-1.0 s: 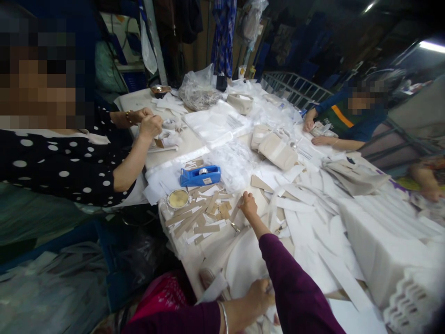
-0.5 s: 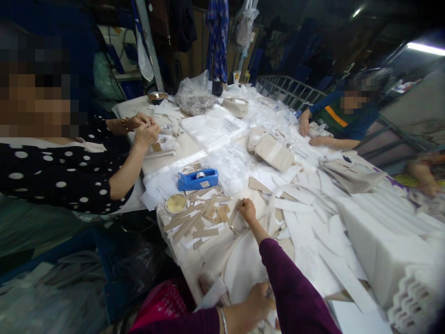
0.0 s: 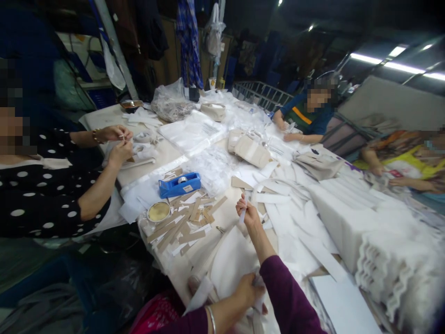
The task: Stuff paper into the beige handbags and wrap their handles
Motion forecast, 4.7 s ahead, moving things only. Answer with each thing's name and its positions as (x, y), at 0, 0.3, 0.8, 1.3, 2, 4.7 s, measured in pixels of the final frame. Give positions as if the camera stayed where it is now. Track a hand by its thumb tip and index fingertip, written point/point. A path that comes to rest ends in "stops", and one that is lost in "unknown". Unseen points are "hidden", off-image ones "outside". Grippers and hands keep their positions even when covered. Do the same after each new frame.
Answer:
beige handbag: (233, 274) (234, 283) (247, 298) (238, 289) (242, 294) (243, 302)
small brown paper strip: (243, 212) (256, 227) (286, 299) (262, 290) (260, 292) hidden
right hand: (243, 201)/(243, 199) (257, 218)/(257, 217) (289, 299)/(291, 307) (263, 282)/(259, 281) (262, 285)/(260, 291) (282, 299)/(265, 292)

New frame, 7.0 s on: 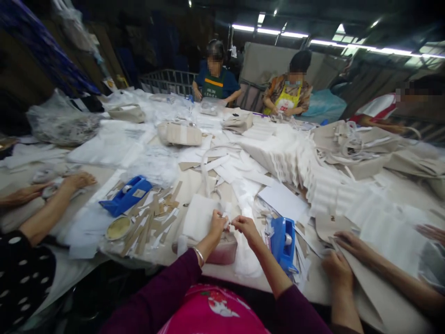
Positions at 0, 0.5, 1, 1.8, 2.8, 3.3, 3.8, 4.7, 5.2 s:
long beige bag strap: (204, 173) (204, 173) (204, 173) (204, 173) (204, 173) (204, 173) (211, 176) (218, 168) (232, 159)
right hand: (234, 225)/(234, 230) (224, 212)/(226, 213) (224, 214)/(229, 217) unknown

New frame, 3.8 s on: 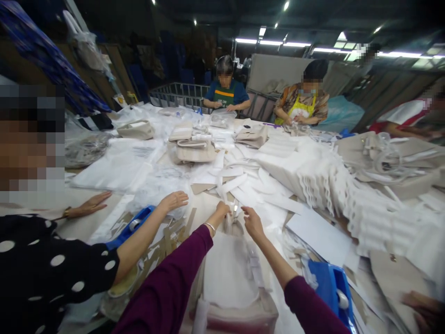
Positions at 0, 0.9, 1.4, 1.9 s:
long beige bag strap: (229, 202) (240, 196) (259, 189) (320, 234)
left hand: (234, 201)/(233, 202) (236, 212)/(237, 212) (230, 209)/(231, 209) (237, 209)/(243, 218)
right hand: (248, 218)/(241, 208) (259, 189)/(252, 190) (292, 183)/(288, 175) (248, 233)/(240, 221)

